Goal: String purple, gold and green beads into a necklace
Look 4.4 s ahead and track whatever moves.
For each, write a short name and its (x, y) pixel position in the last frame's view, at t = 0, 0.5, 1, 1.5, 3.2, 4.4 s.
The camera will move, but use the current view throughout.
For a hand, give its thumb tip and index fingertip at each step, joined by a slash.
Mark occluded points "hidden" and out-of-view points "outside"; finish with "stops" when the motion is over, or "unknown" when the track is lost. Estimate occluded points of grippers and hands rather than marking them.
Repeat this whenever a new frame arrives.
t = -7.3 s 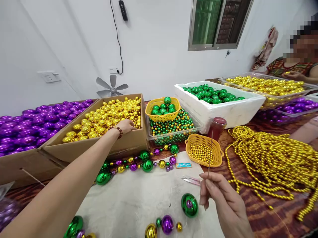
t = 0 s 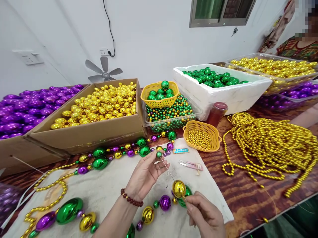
medium gold bead: (179, 189) (178, 189) (179, 189) (184, 180) (196, 173) (170, 183)
small green bead: (159, 155) (158, 155) (160, 156) (182, 169) hidden (163, 185)
long threaded needle: (170, 173) (170, 174) (172, 176) (180, 162) outside hidden
purple, gold and green bead strand: (69, 211) (69, 211) (69, 211) (69, 211) (65, 233) (64, 219)
left hand: (157, 152)/(163, 152) (157, 153)/(161, 153) (159, 153)/(162, 156) (180, 162)/(186, 165) (204, 164)/(204, 169) (161, 180)/(163, 184)
right hand: (189, 202)/(184, 208) (188, 202)/(184, 209) (190, 202)/(185, 207) (187, 188)/(191, 173) outside outside

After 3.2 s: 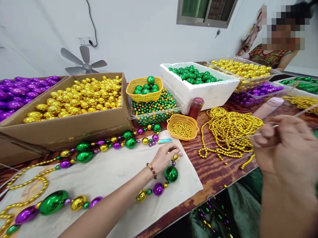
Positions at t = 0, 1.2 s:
medium gold bead: (175, 157) (153, 168)
long threaded needle: (263, 130) (258, 140)
left hand: (180, 149)/(181, 153) (145, 166)/(147, 169)
right hand: (280, 120)/(283, 121) (249, 152)/(238, 146)

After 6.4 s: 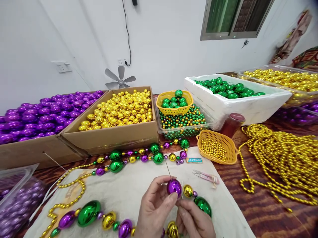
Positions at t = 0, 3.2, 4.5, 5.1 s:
medium purple bead: (174, 189) (170, 194) hidden (173, 199)
small gold bead: hidden (154, 159) hidden (171, 189)
long threaded needle: (168, 171) (163, 178) (202, 140) (217, 125)
left hand: (175, 191)/(173, 179) (151, 153)/(157, 155) (181, 177)/(184, 184) (172, 183)/(174, 189)
right hand: (180, 208)/(172, 207) (179, 210)/(174, 209) (201, 141)/(197, 147) (216, 141)/(210, 136)

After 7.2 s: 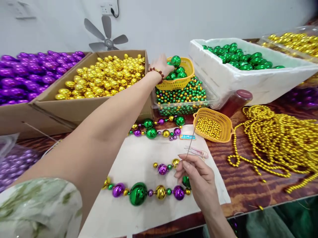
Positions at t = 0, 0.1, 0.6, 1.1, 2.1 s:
large green bead: (175, 61) (173, 63) (128, 167) (142, 178) (132, 161)
long threaded needle: (191, 142) (186, 147) (164, 150) (159, 149) (171, 131)
right hand: (186, 163)/(181, 158) (181, 164)/(177, 156) (163, 171)/(159, 168) (159, 166)/(156, 163) (179, 156)/(176, 156)

